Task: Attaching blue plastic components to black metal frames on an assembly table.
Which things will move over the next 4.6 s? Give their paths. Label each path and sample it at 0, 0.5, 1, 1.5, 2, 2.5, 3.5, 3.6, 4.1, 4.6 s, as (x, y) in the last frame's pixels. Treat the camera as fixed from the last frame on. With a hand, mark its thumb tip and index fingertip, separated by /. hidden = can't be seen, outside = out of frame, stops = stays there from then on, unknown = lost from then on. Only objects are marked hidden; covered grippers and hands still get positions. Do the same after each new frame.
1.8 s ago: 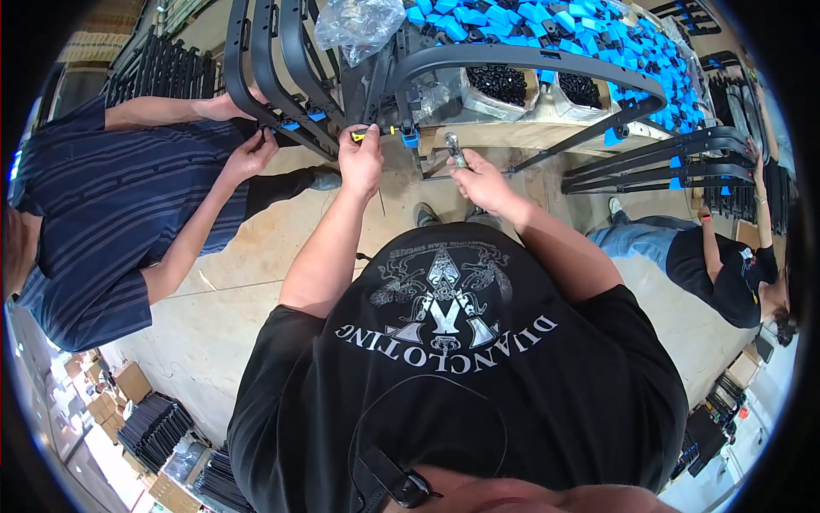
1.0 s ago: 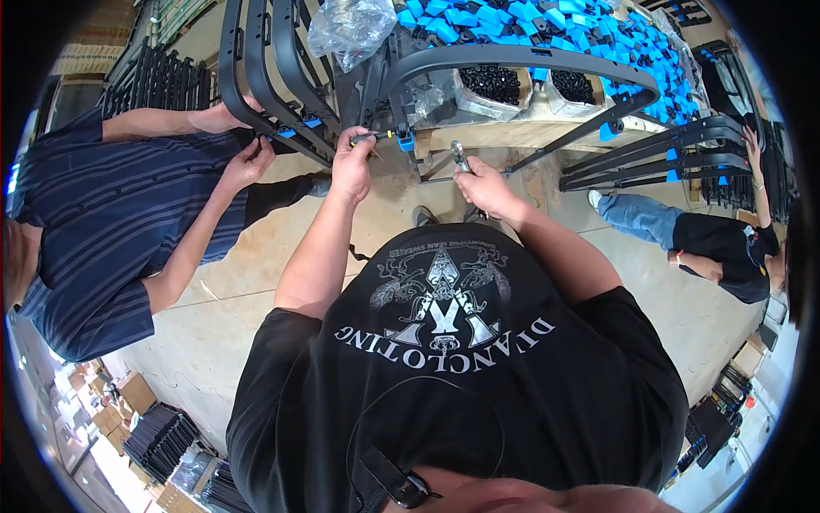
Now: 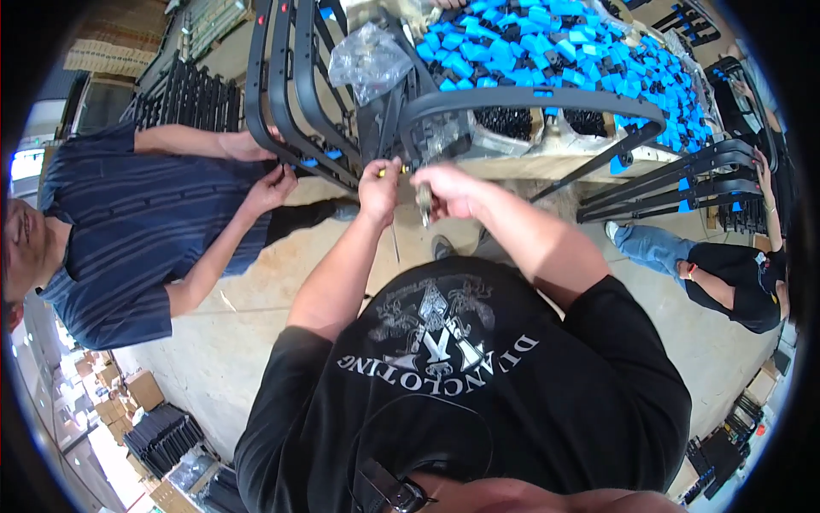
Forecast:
silver ratchet wrench: (424, 201) (429, 222) (427, 180) (421, 208) (427, 186) (424, 215) (428, 214) (428, 184) (430, 187) (462, 187)
left hand: (396, 159)/(396, 169) (397, 161)/(393, 168) (399, 160)/(395, 169) (397, 160)/(393, 168) (395, 161)/(392, 170) (397, 161)/(394, 169) (397, 160)/(393, 169) (397, 162)/(393, 171) (403, 197)/(389, 190) (408, 176)/(403, 176)
right hand: (412, 189)/(413, 198) (417, 194)/(423, 197) (421, 196)/(428, 201) (412, 195)/(414, 205) (418, 202)/(424, 206) (415, 203)/(420, 207) (419, 211)/(428, 202) (424, 208)/(434, 193) (415, 215)/(437, 193) (452, 199)/(454, 190)

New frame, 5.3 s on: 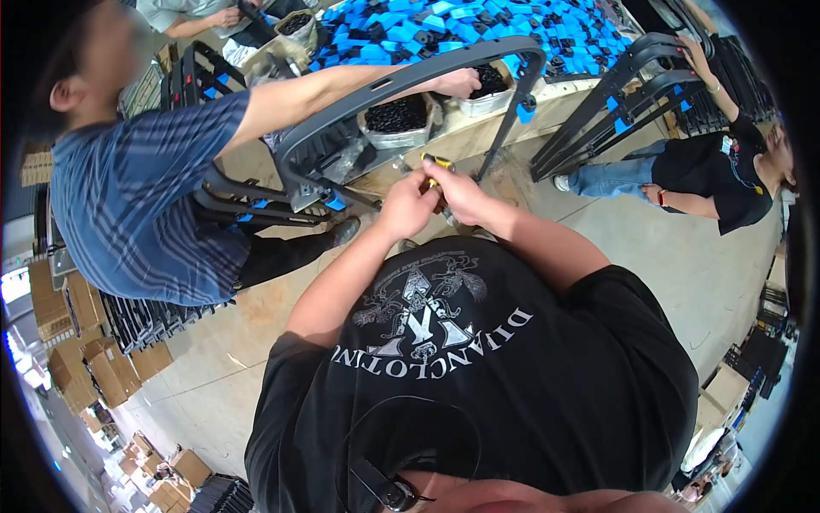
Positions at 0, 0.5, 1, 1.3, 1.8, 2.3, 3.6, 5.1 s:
silver ratchet wrench: (410, 173) (466, 155) (494, 150) (507, 141) (510, 142) (508, 152) (517, 135) (381, 130)
yellow and black T-handle hex key: (437, 164) (522, 136) (515, 109) (512, 105) (512, 107) (514, 106) (526, 105) (520, 158)
left hand: (432, 187)/(431, 180) (487, 138)/(481, 137) (525, 119)/(510, 113) (531, 120)/(527, 116) (529, 122)/(527, 128) (523, 139)/(517, 141) (535, 126)/(532, 132) (400, 144)/(378, 133)
right hand: (430, 166)/(420, 174) (531, 133)/(528, 131) (540, 93)/(530, 99) (537, 90)/(527, 101) (535, 89)/(529, 105) (534, 92)/(529, 107) (529, 99)/(534, 107) (517, 147)/(512, 141)

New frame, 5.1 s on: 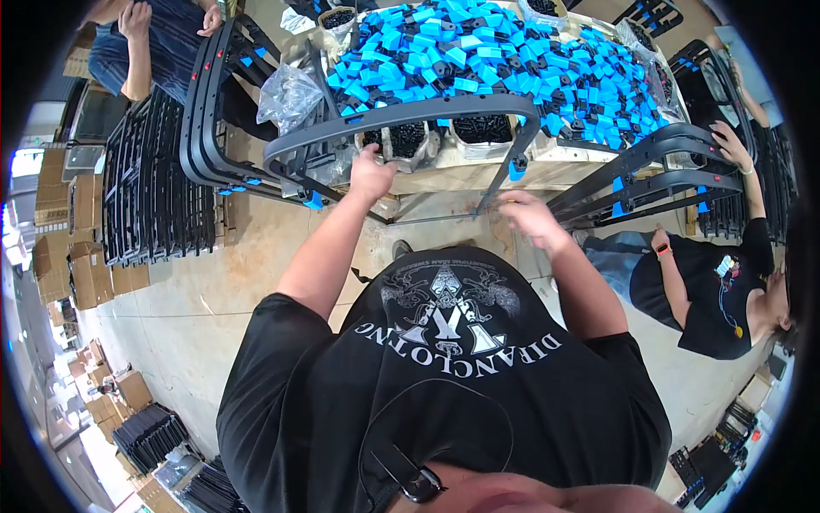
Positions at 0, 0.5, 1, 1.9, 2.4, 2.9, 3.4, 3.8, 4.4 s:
black U-shaped metal frame with blue fittings: (400, 113) (400, 113) (408, 120) (405, 132) (409, 143) (419, 158) (383, 120) stops
yellow and black T-handle hex key: (510, 213) (412, 128) stops
left hand: (392, 166)/(377, 148) (349, 242)/(345, 234) (329, 186)/(318, 191) (328, 196)/(321, 204) (327, 200)/(314, 189) (335, 202)/(329, 192) (276, 160)/(277, 157) (293, 92)/(296, 89) (323, 90)/(308, 81)
right hand: (501, 205)/(501, 196) (418, 173)/(424, 161) (516, 169)/(535, 170) (510, 173)/(521, 185) (514, 178)/(530, 165) (512, 187)/(521, 174) (466, 53)/(472, 36) (393, 83)/(401, 78) (390, 94)/(400, 91)

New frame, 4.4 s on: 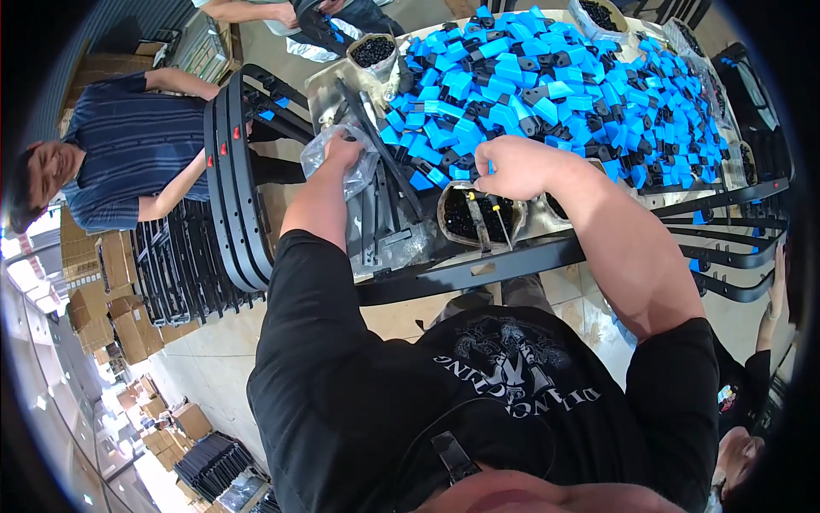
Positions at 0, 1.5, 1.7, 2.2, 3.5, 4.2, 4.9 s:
black U-shaped metal frame with blue fittings: (502, 267) (502, 267) (502, 267) (502, 267) (502, 267) (541, 356) (711, 336)
small red plastic button insert: hidden (360, 139) (396, 219) (482, 261) (481, 251) (481, 347) (688, 326)
left hand: (365, 144)/(342, 133) (359, 157)/(358, 144) (409, 231)/(399, 206) (481, 274)/(480, 260) (462, 269)/(433, 235) (414, 350)/(405, 356) (620, 383)/(625, 377)
right hand: (485, 187)/(489, 174) (490, 177)/(499, 164) (480, 169)/(489, 156) (479, 156)/(495, 151) (488, 139)/(495, 127) (648, 365)/(652, 353) (735, 384)/(748, 374)

